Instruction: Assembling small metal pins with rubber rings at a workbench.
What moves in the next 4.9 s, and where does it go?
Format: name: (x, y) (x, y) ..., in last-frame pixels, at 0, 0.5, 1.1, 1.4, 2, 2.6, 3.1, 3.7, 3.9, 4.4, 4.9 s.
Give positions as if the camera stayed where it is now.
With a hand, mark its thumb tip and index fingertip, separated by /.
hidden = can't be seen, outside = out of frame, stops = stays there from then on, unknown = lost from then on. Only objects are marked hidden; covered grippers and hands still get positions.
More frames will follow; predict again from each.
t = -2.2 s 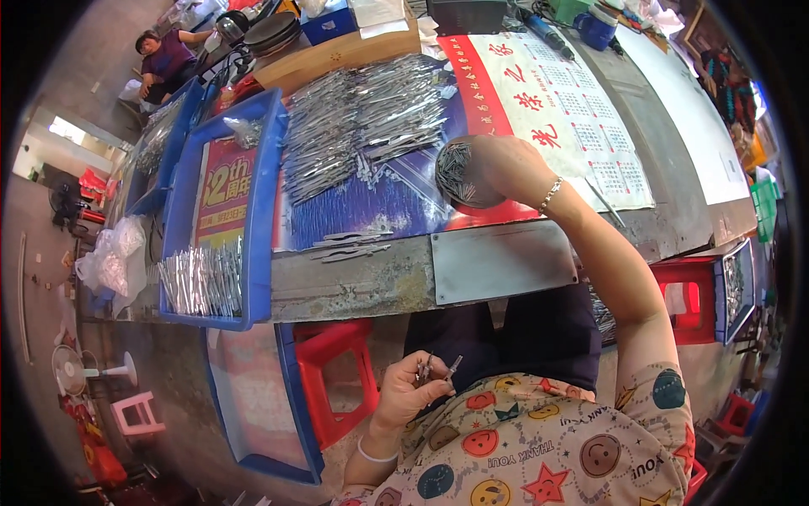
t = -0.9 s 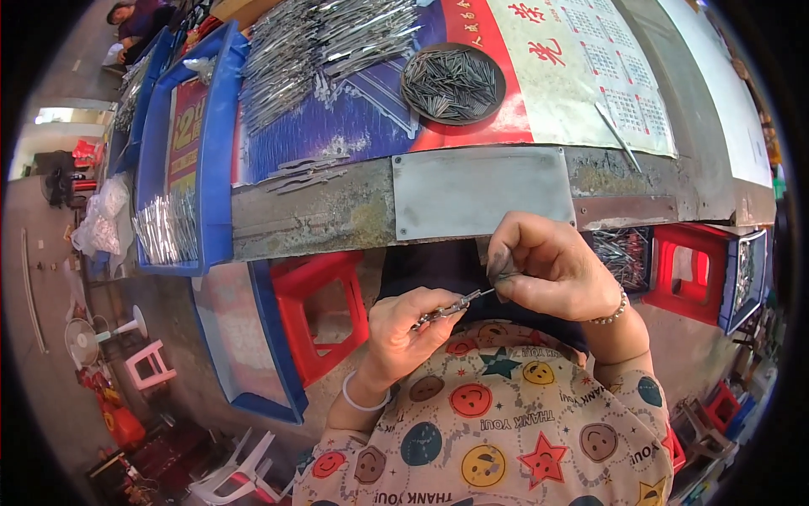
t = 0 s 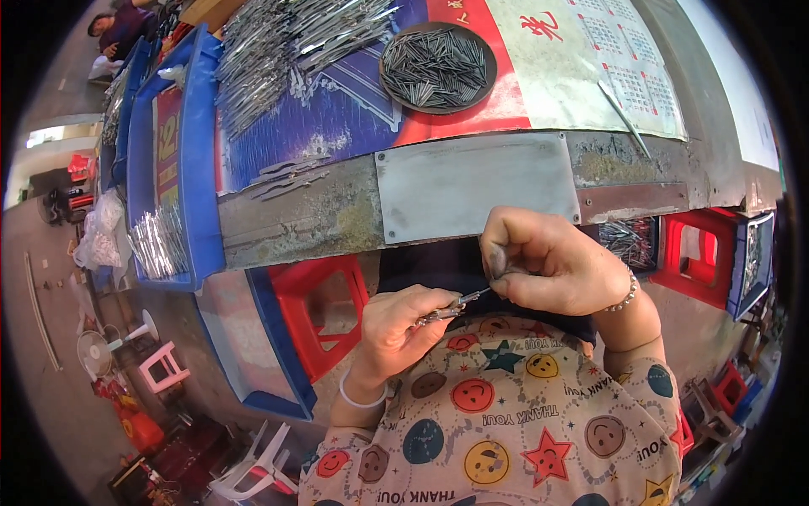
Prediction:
bunch of slim metal handles: (440, 314) (460, 341) (454, 335) (459, 334) (459, 328) (390, 279) (518, 283) (465, 254) (345, 160) outside outside
small dark metal pin: (484, 291) (482, 322) (474, 310) (474, 312) (471, 304) hidden hidden hidden hidden hidden hidden
left hand: (450, 316)/(452, 298) (445, 340)/(453, 321) (439, 331)/(443, 315) (440, 335)/(446, 310) (442, 326)/(444, 308) (419, 301)/(427, 274) (562, 268)/(563, 245) (509, 245)/(520, 234) (405, 147)/(420, 141) outside outside
right hand: (503, 285)/(497, 267) (508, 326)/(497, 313) (492, 306)/(500, 295) (490, 307)/(500, 299) (483, 298)/(492, 286) (572, 215)/(558, 217) (554, 183)/(498, 189) (562, 174)/(489, 173) (612, 173)/(585, 136) (573, 195)/(579, 179) (568, 194)/(578, 181)

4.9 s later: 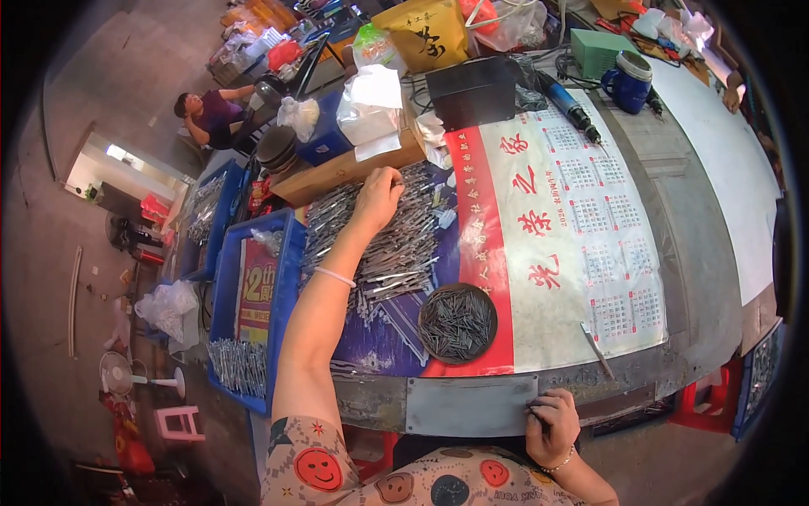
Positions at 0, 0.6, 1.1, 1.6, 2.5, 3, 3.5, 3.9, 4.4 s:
flat silver metal handle: hidden hidden hidden (358, 364) (416, 463) (424, 468) (438, 467) (440, 469) (438, 474)
left hand: (400, 185)/(395, 176) (369, 185)/(371, 178) (346, 347)/(347, 336) (358, 361)/(351, 355) (416, 470)/(428, 460) (424, 472)/(435, 468) (435, 471)/(445, 462) (435, 473)/(447, 465) (433, 476)/(443, 470)
right hand: (533, 413)/(537, 409) (533, 413)/(538, 410) (539, 400)/(540, 396) (542, 393)/(546, 392) (484, 301)/(478, 295) (468, 327)/(477, 321) (443, 453)/(450, 454) (444, 455)/(453, 458) (442, 460)/(458, 463)

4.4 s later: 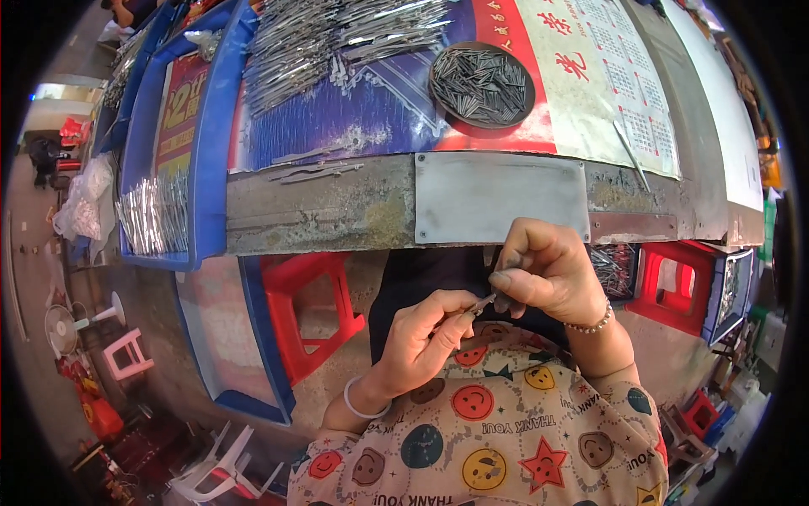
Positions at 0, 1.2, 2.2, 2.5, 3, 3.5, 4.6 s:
flat silver metal handle: (478, 307) (461, 309) (319, 202) (281, 155) (274, 149) (396, 317) (462, 322)
flat silver metal handle: (307, 154) (307, 154) (307, 154) (318, 154) (294, 131) (418, 298) (503, 306)
left hand: (465, 316)/(475, 305) (447, 316)/(449, 298) (335, 209)/(327, 188) (299, 161)/(292, 145) (285, 157)/(275, 154) (418, 322)/(420, 304) (494, 334)/(494, 323)
right hand: (494, 276)/(517, 278) (491, 284)/(496, 290) (536, 252)/(532, 254) (518, 259)/(518, 260) (536, 139)/(536, 128) (500, 74)/(495, 67) (539, 249)/(525, 264)

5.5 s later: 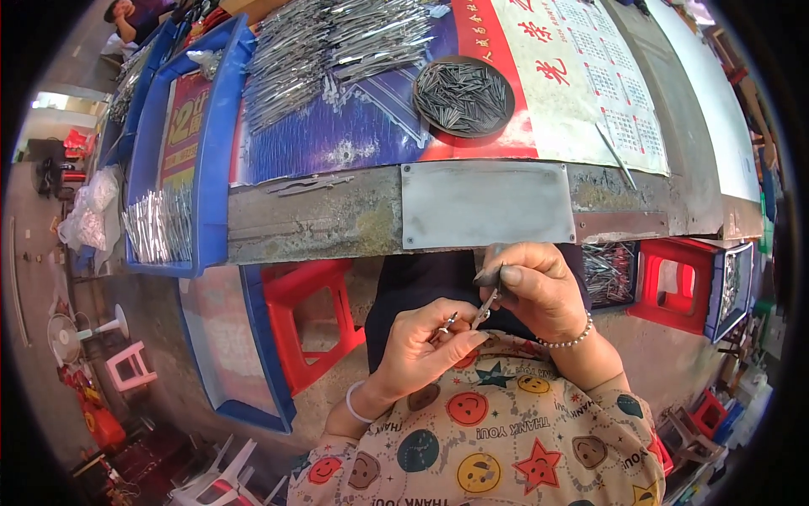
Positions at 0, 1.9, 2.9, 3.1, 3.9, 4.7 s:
flat silver metal handle: (446, 326) (437, 335) (473, 336) (472, 332) (284, 187) (280, 196)
flat silver metal handle: (484, 311) (470, 306) (473, 301) (471, 298) (286, 184) (285, 193)
left hand: (477, 335)/(476, 321) (461, 325)/(460, 308) (459, 322)/(462, 301) (458, 318)/(460, 300) (297, 185)/(299, 175) (304, 202)/(283, 199)
right hand: (505, 274)/(485, 277) (495, 283)/(497, 273) (499, 269)/(500, 273) (497, 266)/(498, 270) (524, 205)/(528, 204) (512, 169)/(517, 160)

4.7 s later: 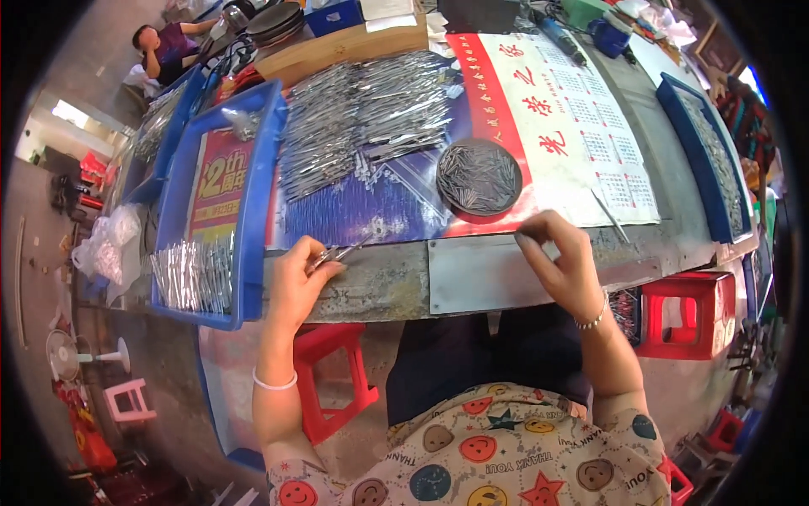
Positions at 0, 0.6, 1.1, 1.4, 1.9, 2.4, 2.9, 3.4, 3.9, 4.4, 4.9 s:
flat silver metal handle: (317, 261) (317, 287) (420, 369) (444, 366) (458, 370) (458, 369) (456, 366) (464, 383) (445, 375) (460, 357) (461, 358)
flat silver metal handle: (324, 258) (321, 284) (424, 366) (448, 363) (461, 367) (462, 367) (460, 364) (468, 382) (448, 373) (463, 355) (463, 356)
flat silver metal handle: (350, 248) (337, 270) (459, 356) (487, 351) (509, 355) (508, 356) (504, 355) (489, 349) (487, 364) (478, 386) (478, 387)
small dark metal pin: hidden hidden hidden (509, 314) (517, 342) (511, 350) (511, 347) (496, 346) (495, 356) stops
left hand: (339, 268)/(321, 263) (338, 282)/(327, 276) (458, 372)/(455, 359) (482, 368)/(481, 360) (496, 374)/(492, 369) (496, 372)/(494, 366) (494, 373)/(493, 368) (478, 366)/(476, 357) (480, 383)/(477, 373) (474, 375)/(488, 379) (475, 375)/(489, 378)
right hand: (524, 241)/(528, 233) (501, 165)/(497, 162) (511, 226)/(500, 212) (519, 302)/(513, 297) (519, 329)/(523, 327) (514, 340)/(518, 338) (518, 329)/(521, 328) (502, 333)/(511, 331) (499, 348)/(504, 348) (500, 342)/(504, 344) (499, 339)/(504, 345)

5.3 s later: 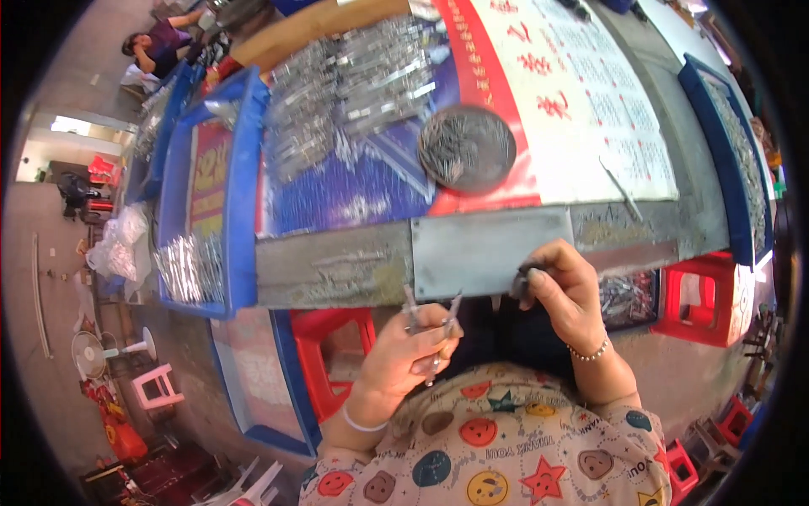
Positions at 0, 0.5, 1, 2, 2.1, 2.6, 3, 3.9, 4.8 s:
flat silver metal handle: (412, 315) (369, 25) (366, 23) hidden hidden hidden hidden hidden hidden
flat silver metal handle: (415, 312) (372, 25) (369, 23) hidden hidden hidden hidden hidden hidden
flat silver metal handle: (445, 331) (376, 27) (371, 26) hidden hidden hidden hidden hidden hidden
flat silver metal handle: (348, 259) (348, 259) (348, 259) (348, 259) (348, 259) (348, 259) (348, 259) (363, 305) (453, 358)
left hand: (439, 333)/(453, 333) (378, 25)/(371, 19) (372, 24)/(375, 21) (388, 22)/(381, 24) (385, 16)/(379, 19) (312, 70)/(319, 67) (315, 239)/(312, 223) (373, 305)/(365, 299) (448, 369)/(456, 349)
right hand: (531, 274)/(527, 270) (560, 250)/(566, 245) (554, 258)/(563, 244) (559, 253)/(565, 245) (559, 250)/(564, 244) (563, 243)/(568, 240) (574, 229)/(573, 227) (502, 154)/(497, 142) (491, 200)/(496, 189)

